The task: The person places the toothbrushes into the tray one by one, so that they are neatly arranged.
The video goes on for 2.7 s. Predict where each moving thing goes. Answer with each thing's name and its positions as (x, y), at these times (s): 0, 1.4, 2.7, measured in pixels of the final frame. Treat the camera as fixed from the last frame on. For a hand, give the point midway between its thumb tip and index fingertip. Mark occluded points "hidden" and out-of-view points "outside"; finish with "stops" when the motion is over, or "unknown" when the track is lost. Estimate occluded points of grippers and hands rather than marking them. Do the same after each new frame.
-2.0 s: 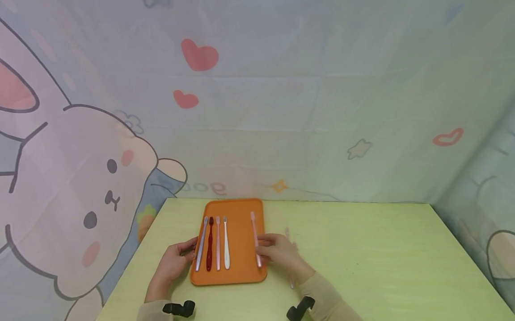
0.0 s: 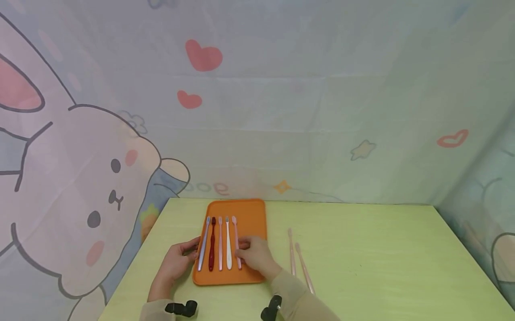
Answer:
right hand: (236, 241) (237, 243) (246, 238)

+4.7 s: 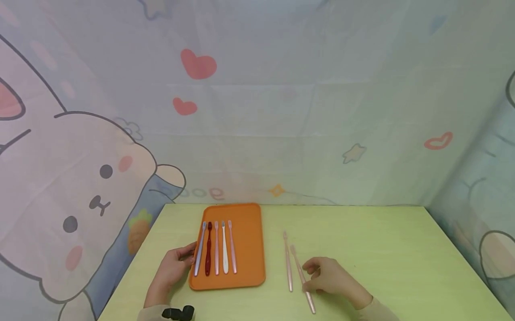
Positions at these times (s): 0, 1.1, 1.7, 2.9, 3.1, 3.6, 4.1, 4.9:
pink toothbrush: (303, 279) (306, 276) (307, 275) (305, 267) (303, 266) (297, 263) (291, 263) (276, 258)
right hand: (299, 271) (301, 270) (302, 269) (299, 260) (298, 258) (291, 255) (286, 254) (272, 249)

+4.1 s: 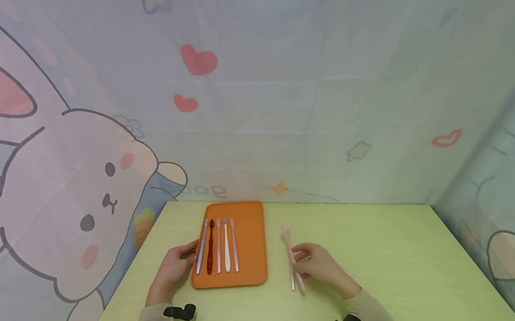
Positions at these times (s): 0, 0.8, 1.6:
pink toothbrush: (294, 262) (278, 257) (257, 250)
right hand: (289, 254) (274, 248) (255, 244)

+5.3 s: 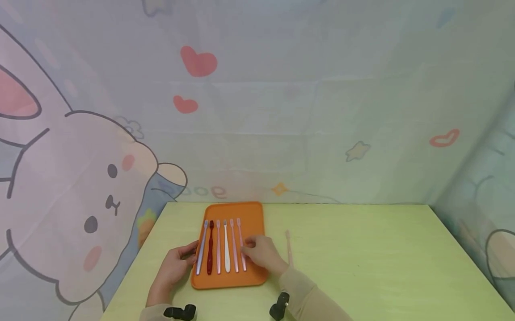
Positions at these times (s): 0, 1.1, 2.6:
right hand: (242, 240) (274, 235) (287, 247)

